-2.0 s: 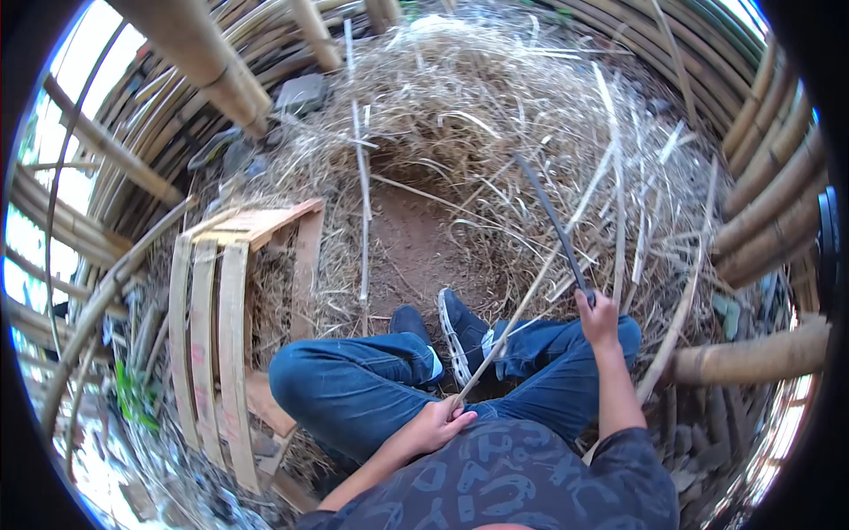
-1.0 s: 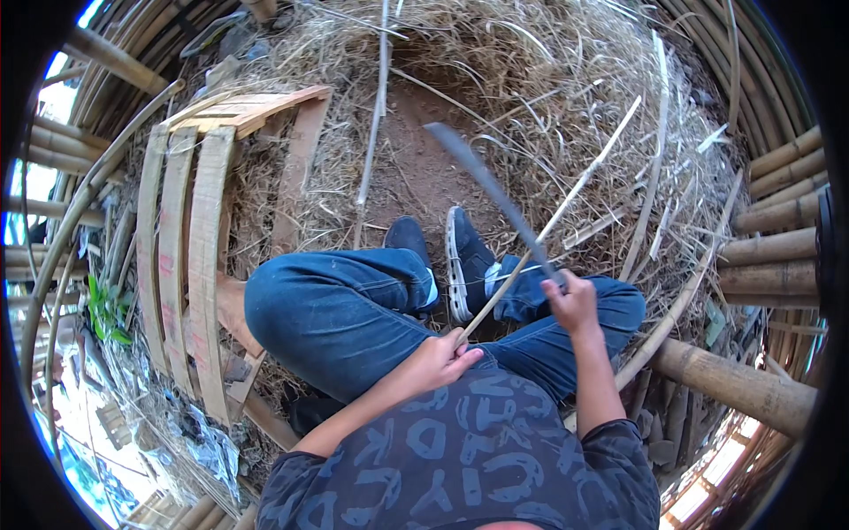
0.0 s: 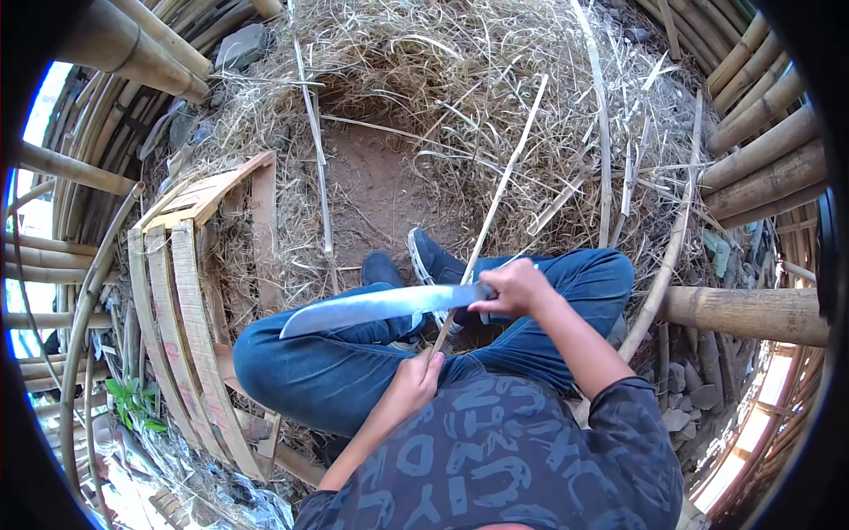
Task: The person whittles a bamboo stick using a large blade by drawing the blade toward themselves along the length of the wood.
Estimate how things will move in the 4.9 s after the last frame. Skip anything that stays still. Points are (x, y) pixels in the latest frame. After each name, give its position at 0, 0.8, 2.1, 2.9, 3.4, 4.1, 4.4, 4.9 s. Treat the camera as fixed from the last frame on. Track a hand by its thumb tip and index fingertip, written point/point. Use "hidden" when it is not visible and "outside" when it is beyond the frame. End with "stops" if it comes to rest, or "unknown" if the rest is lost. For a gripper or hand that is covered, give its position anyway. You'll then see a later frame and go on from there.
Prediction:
large steel machete: (394, 302) (399, 280) (425, 223) (425, 228) (472, 184) (447, 203) (403, 258) (411, 248)
long thin bamboo stick: (492, 215) (482, 213) (490, 218) (480, 226) (489, 219) (477, 227) (482, 224) (487, 221)
right hand: (472, 309)/(494, 287) (475, 294)/(495, 278) (493, 280)/(511, 285) (485, 284)/(508, 284) (510, 252)/(524, 262) (504, 251)/(519, 257) (475, 277)/(501, 266) (480, 284)/(502, 274)

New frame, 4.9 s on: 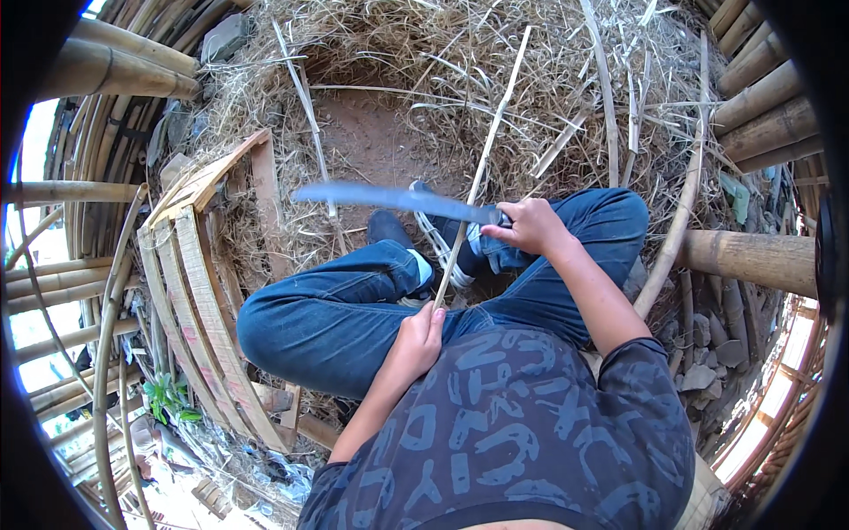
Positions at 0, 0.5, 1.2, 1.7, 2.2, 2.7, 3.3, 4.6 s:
large steel machete: (409, 200) (492, 116) (399, 122) (404, 200) (363, 219) (347, 275) (383, 159) (359, 204)
long thin bamboo stick: (483, 164) (492, 161) (461, 153) (480, 127) (483, 99) (430, 106) (458, 93) (450, 86)
left hand: (440, 307)/(437, 318) (441, 311)/(441, 318) (436, 314)/(440, 328) (434, 305)/(437, 332) (431, 324)/(434, 352) (413, 333)/(421, 357) (437, 303)/(443, 329) (441, 295)/(447, 319)
right hand: (483, 231)/(507, 219) (533, 185)/(549, 196) (434, 254)/(444, 250) (517, 244)/(539, 212) (518, 257)/(536, 219) (472, 258)/(500, 205) (508, 191)/(553, 162) (481, 213)/(529, 173)

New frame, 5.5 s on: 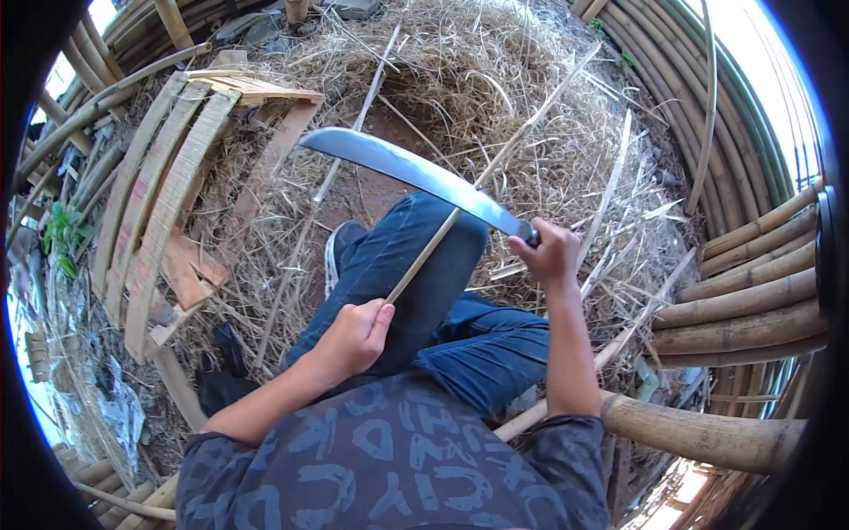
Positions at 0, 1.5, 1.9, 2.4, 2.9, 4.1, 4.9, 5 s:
large steel machete: (424, 174) (398, 152) (368, 209) (378, 197) (383, 215) (427, 175) (394, 146) (371, 210)
right hand: (499, 242)/(534, 240) (483, 215)/(522, 214) (459, 254)/(500, 238) (471, 245)/(513, 238) (472, 244)/(516, 230) (503, 218)/(535, 210) (470, 220)/(509, 222) (456, 246)/(503, 227)

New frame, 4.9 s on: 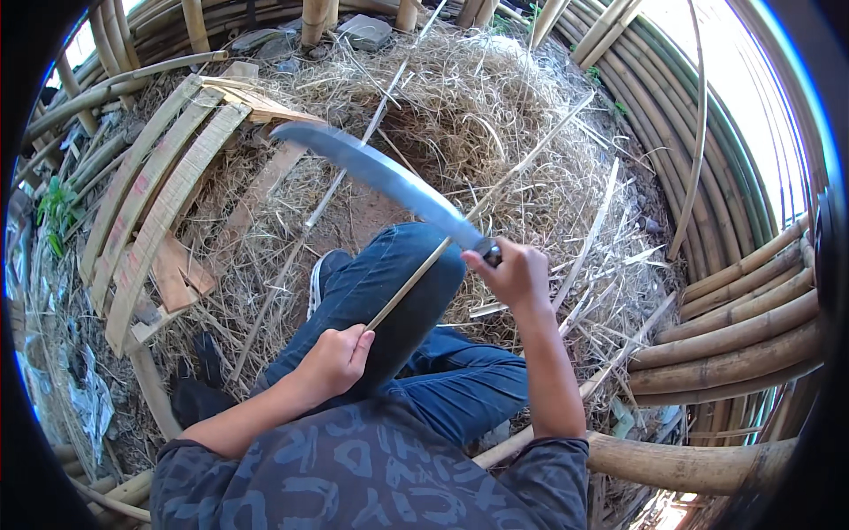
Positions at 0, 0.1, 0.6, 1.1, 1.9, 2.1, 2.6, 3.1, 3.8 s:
large steel machete: (395, 182) (367, 239) (391, 182) (472, 164) (409, 223) (356, 251) (412, 207) (431, 195) (494, 153)
right hand: (459, 258)/(495, 262) (444, 281)/(489, 267) (459, 259)/(493, 266) (506, 252)/(527, 263) (485, 279)/(516, 282) (436, 299)/(480, 282) (483, 271)/(520, 273) (506, 249)/(541, 253) (535, 224)/(560, 242)

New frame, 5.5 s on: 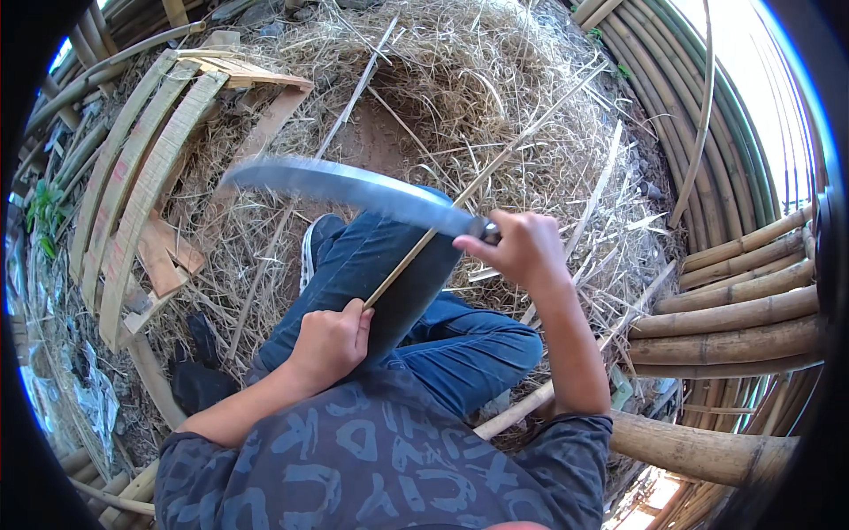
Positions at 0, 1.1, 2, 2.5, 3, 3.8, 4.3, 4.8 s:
large steel machete: (365, 191) (414, 133) (350, 171) (371, 160) (330, 195) (354, 174) (355, 175) (396, 145)
long thin bamboo stick: (478, 183) (472, 172) (473, 165) (476, 166) (466, 179) (425, 188) (415, 192) (396, 186)
left hand: (368, 312)/(356, 321) (362, 309)/(351, 322) (356, 306)/(345, 324) (349, 290)/(333, 324) (346, 287)/(325, 318) (328, 308)/(310, 340) (313, 323)/(294, 355) (298, 337)/(282, 365)
right hand: (454, 248)/(504, 241) (466, 224)/(499, 233) (421, 267)/(444, 267) (421, 267)/(444, 268) (421, 261)/(461, 253) (431, 244)/(474, 249) (431, 246)/(477, 252) (447, 234)/(477, 244)

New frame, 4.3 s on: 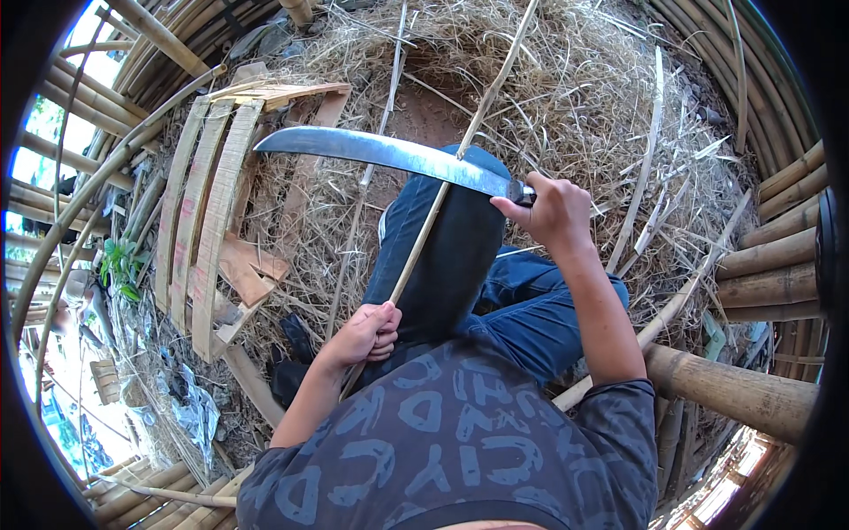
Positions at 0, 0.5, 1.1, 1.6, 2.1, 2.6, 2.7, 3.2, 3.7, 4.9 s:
large steel machete: (401, 154) (432, 117) (383, 178) (392, 159) (383, 166) (384, 178) (384, 177) (400, 158) (409, 178) (460, 148)
long thin bamboo stick: (460, 155) (440, 154) (474, 166) (454, 188) (457, 180) (435, 212) (434, 214) (419, 248) (327, 250) (327, 250)
left hand: (390, 298)/(375, 331) (378, 313)/(366, 343) (395, 310)/(380, 337) (360, 344)/(347, 368) (385, 315)/(375, 340) (368, 346)/(359, 371) (364, 349)/(356, 375) (364, 343)/(370, 356) (292, 339)/(278, 338) (315, 341)/(289, 336)
right hand: (489, 203)/(538, 202) (502, 188)/(537, 194) (480, 230)/(522, 217) (479, 223)/(525, 216) (472, 228)/(516, 221) (473, 229)/(518, 220) (474, 228)/(516, 218) (482, 231)/(522, 206) (486, 232)/(528, 215) (492, 230)/(524, 217)

